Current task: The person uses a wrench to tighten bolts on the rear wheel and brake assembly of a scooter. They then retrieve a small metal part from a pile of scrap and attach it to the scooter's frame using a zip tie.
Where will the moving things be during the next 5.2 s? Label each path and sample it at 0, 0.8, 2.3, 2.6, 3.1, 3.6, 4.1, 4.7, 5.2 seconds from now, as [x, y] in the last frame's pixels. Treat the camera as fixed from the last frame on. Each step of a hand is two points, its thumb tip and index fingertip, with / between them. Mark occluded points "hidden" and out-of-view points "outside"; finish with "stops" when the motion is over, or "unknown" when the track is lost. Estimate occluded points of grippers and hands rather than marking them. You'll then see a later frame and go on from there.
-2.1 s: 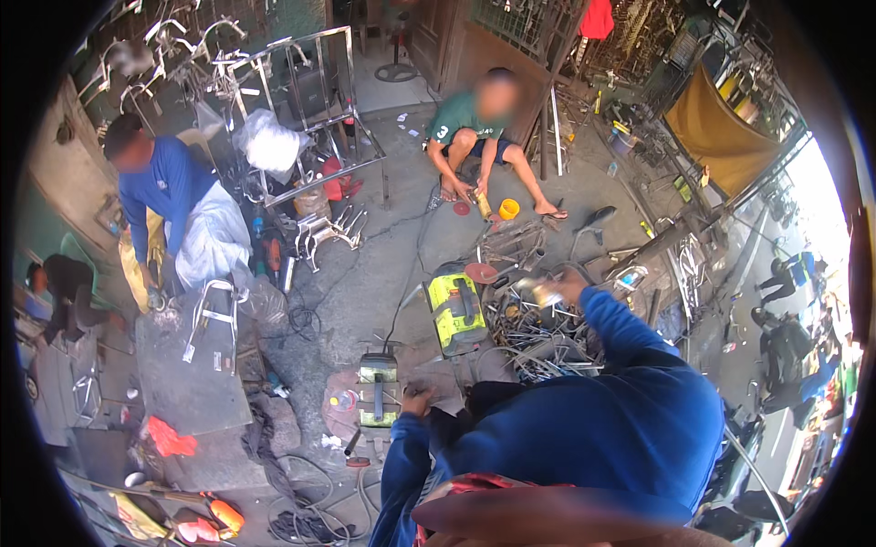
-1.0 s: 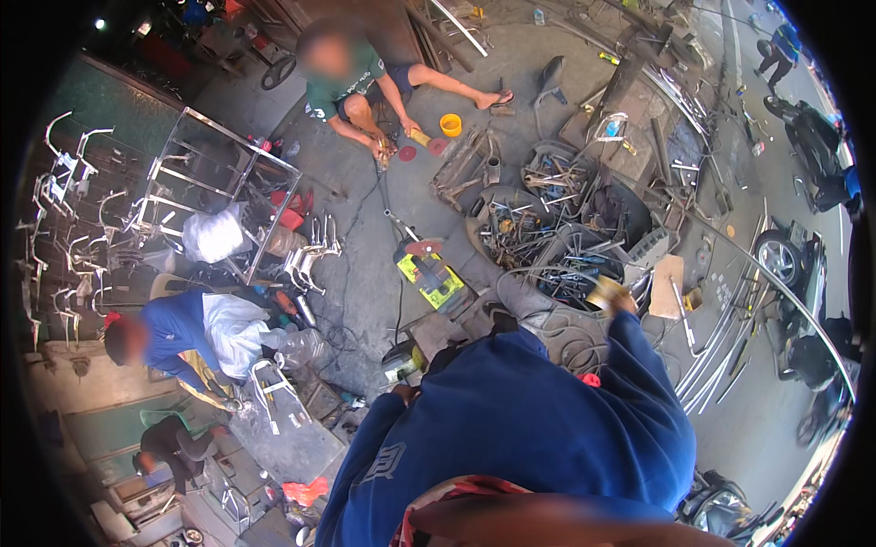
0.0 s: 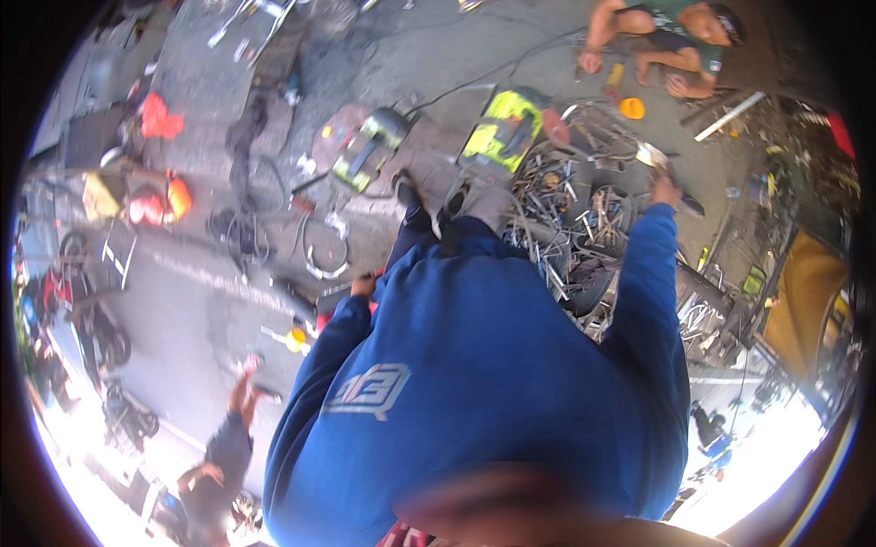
pale yellow banknote: [652, 156] [662, 92] hidden hidden hidden hidden hidden hidden hidden
small dark metal part: hidden hidden [503, 201] [492, 198] [465, 196] [456, 212] [451, 235] [466, 220] [502, 214]
left hand: [375, 272]/[372, 275] [378, 176]/[378, 176] [499, 214]/[497, 186] [485, 222]/[493, 187] [460, 219]/[461, 190] [443, 225]/[450, 208] [440, 247]/[449, 235] [457, 236]/[467, 220] [499, 229]/[504, 210]
right hand: [658, 166]/[665, 163] [646, 107]/[664, 106] [505, 217]/[513, 186] [493, 212]/[500, 180] [473, 207]/[470, 184] [463, 222]/[467, 198] [464, 236]/[468, 218] [480, 221]/[483, 200] [508, 212]/[512, 184]

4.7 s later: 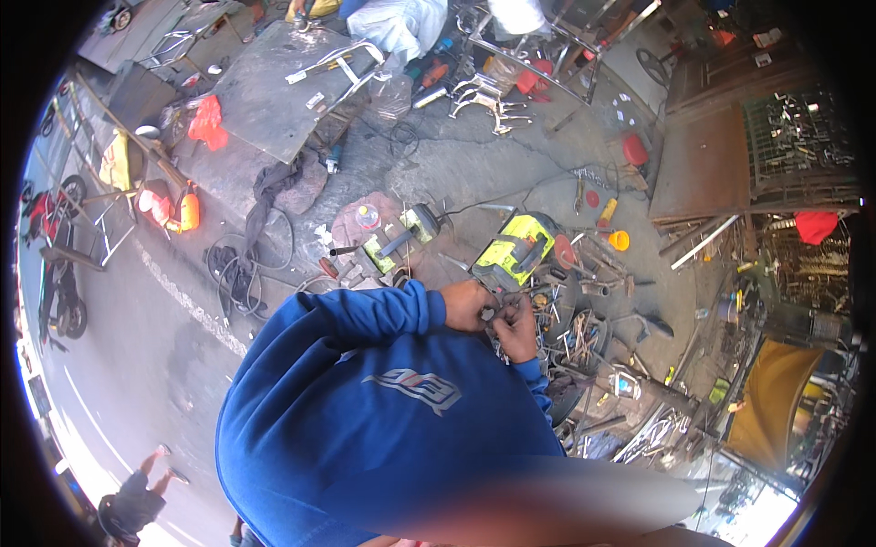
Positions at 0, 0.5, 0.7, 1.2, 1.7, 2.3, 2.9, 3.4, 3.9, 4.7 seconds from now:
small dark metal part: [490, 313] [518, 313] [522, 313] [522, 304] [519, 292] [514, 290] [516, 294] [524, 289] [522, 291] [516, 290]
left hand: [484, 323]/[494, 312] [517, 324]/[522, 309] [526, 326]/[532, 309] [529, 317]/[534, 295] [526, 310]/[527, 286] [516, 303]/[525, 286] [522, 308]/[525, 291] [532, 309]/[534, 290] [529, 308]/[532, 287] [519, 301]/[515, 290]
right hand: [498, 317]/[505, 300] [522, 313]/[529, 291] [526, 313]/[533, 287] [523, 307]/[527, 284] [525, 291]/[528, 270] [521, 293]/[525, 271] [524, 301]/[530, 277] [532, 299]/[536, 281] [528, 299]/[533, 280] [524, 297]/[531, 274]

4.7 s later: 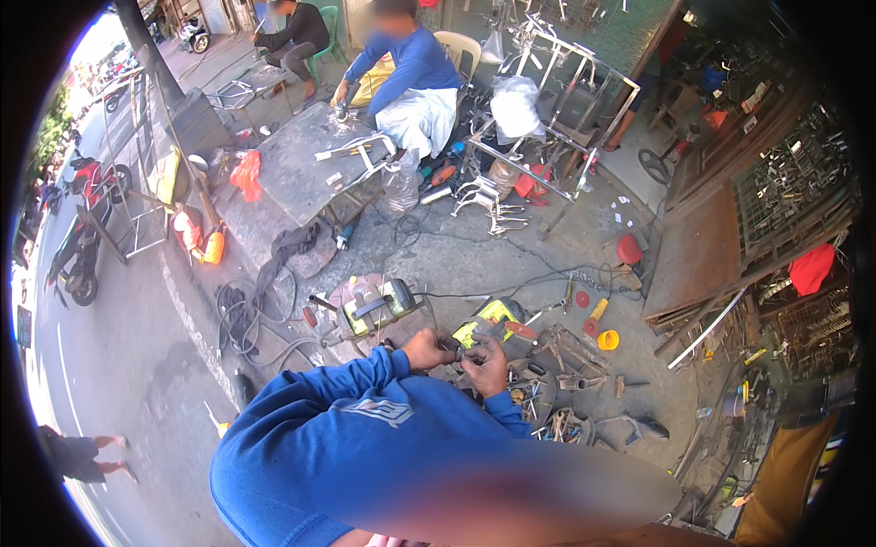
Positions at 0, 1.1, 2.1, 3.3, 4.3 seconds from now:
left hand: [455, 358]/[455, 350] [462, 352]/[452, 348] [459, 363]/[466, 346] [454, 368]/[459, 366] [402, 321]/[417, 321]
right hand: [465, 359]/[474, 338] [459, 361]/[469, 337] [464, 353]/[467, 342] [556, 333]/[563, 321] [687, 194]/[685, 179]

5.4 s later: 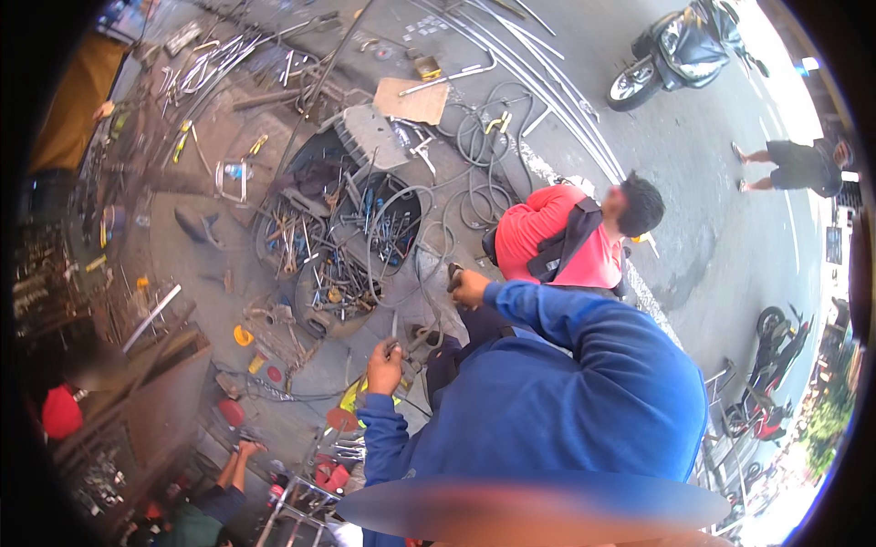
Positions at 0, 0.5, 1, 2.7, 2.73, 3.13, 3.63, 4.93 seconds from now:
small dark metal part: [390, 349] [527, 215] [534, 39] hidden hidden hidden hidden hidden
gold-colored coins: hidden hidden [549, 48] outside outside outside outside hidden
left hand: [399, 347]/[397, 339] [534, 212]/[542, 212] [543, 42]/[541, 45] outside outside outside outside outside
right hand: [450, 297]/[446, 292] [537, 218]/[534, 200] [551, 45]/[550, 46] outside outside outside outside outside

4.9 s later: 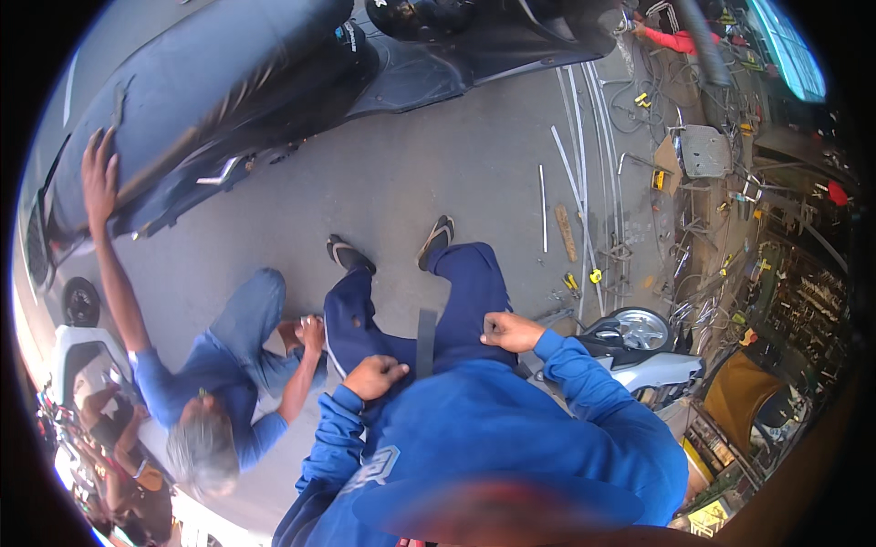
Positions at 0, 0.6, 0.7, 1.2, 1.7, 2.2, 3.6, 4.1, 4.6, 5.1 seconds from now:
small dark metal part: hidden hidden hidden [352, 196] [442, 181] [485, 134] hidden hidden hidden hidden
thin green tie strap: hidden hidden hidden hidden hidden hidden [436, 156] [379, 179] [333, 170] [297, 170]
left hand: [406, 368]/[397, 373] [384, 236]/[385, 220] [392, 239]/[394, 224] [359, 196]/[359, 190] [443, 179]/[441, 179] [492, 137]/[487, 134] [417, 156]/[411, 155] [326, 176]/[325, 177] [298, 164]/[306, 159] [281, 164]/[285, 162]
right hand: [483, 337]/[487, 334] [465, 86]/[471, 82] [453, 83]/[457, 77] [381, 130]/[385, 127] [440, 179]/[442, 179] [563, 172]/[571, 173] [445, 154]/[440, 139] [377, 178]/[380, 167] [327, 178]/[328, 169] [291, 168]/[294, 161]

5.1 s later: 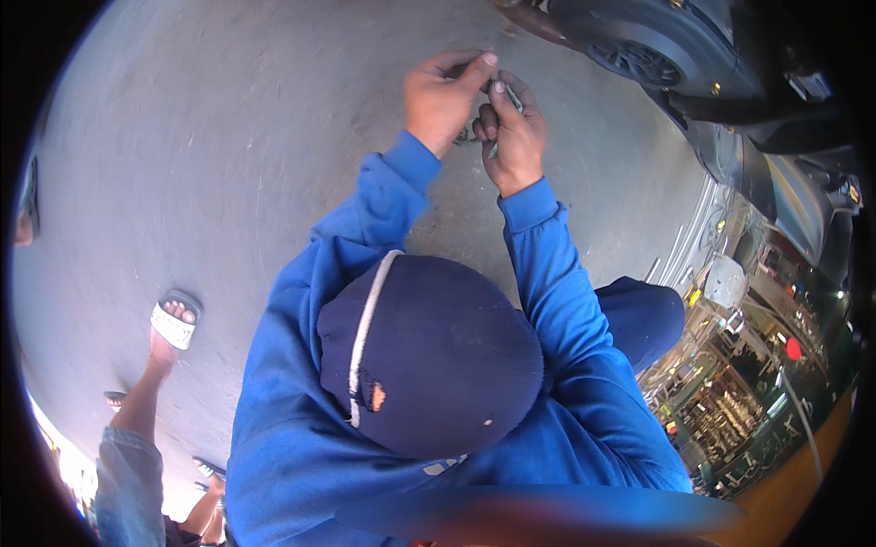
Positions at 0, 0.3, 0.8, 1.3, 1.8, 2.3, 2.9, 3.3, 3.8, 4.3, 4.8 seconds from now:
thin green tie strap: [509, 98] [519, 55] [504, 62] [520, 65] [508, 90] [498, 111] [516, 52] [520, 71] [528, 119] [536, 69] [542, 21]
left hand: [495, 57]/[485, 56] [520, 23]/[506, 9] [523, 0]/outside [528, 12]/[516, 8] [522, 1]/[507, 0] [523, 3]/[518, 9] outside/[516, 3] [519, 8]/[523, 9] [534, 13]/[510, 15] [528, 0]/outside [530, 4]/outside
right hand: [499, 83]/[495, 72] [533, 35]/[516, 27] [527, 16]/[505, 1] [532, 38]/[519, 25] [529, 17]/[522, 4] [507, 79]/[508, 69] [518, 36]/[509, 32] [528, 38]/[511, 30] [544, 58]/[529, 67] [539, 46]/[532, 63] [546, 47]/[541, 50]

